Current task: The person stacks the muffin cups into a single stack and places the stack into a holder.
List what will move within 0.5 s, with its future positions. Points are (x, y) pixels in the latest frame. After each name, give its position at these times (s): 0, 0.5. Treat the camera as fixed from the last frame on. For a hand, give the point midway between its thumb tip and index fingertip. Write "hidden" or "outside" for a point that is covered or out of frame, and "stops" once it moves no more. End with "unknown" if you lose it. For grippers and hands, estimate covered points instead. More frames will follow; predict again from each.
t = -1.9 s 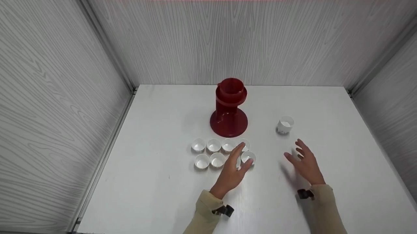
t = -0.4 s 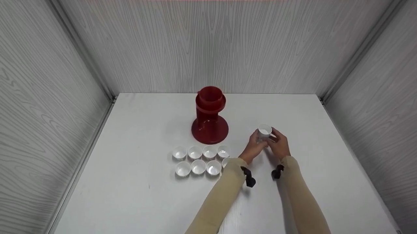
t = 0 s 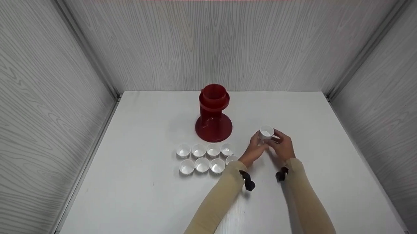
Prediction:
white muffin cup stack: (266, 135) (263, 143)
left hand: (262, 133) (259, 143)
right hand: (264, 131) (262, 140)

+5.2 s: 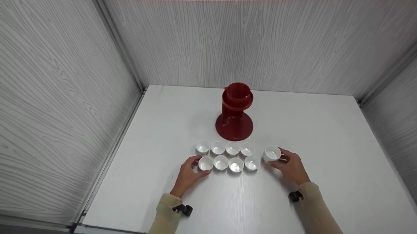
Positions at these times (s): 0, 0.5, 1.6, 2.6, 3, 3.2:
white muffin cup: (205, 164) (204, 164) (226, 145) (265, 141) (274, 146) (274, 147)
left hand: (203, 160) (202, 160) (224, 141) (263, 138) (271, 142) (272, 143)

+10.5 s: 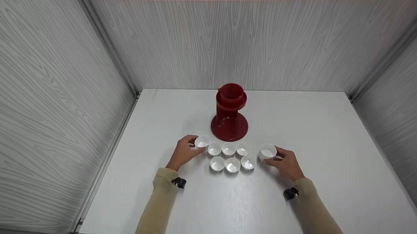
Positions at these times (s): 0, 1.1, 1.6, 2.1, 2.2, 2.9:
white muffin cup: (202, 142) (229, 136) (247, 136) (264, 140) (265, 141) (275, 149)
left hand: (200, 140) (228, 134) (245, 135) (262, 138) (264, 139) (273, 146)

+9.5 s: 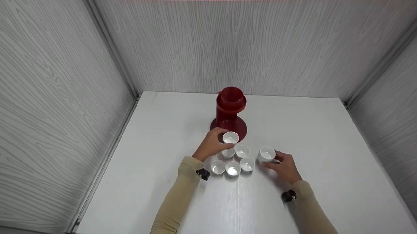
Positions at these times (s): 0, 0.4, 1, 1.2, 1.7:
white muffin cup: (231, 138) (248, 139) (265, 145) (267, 147) (270, 150)
left hand: (229, 135) (247, 136) (263, 142) (265, 144) (269, 148)

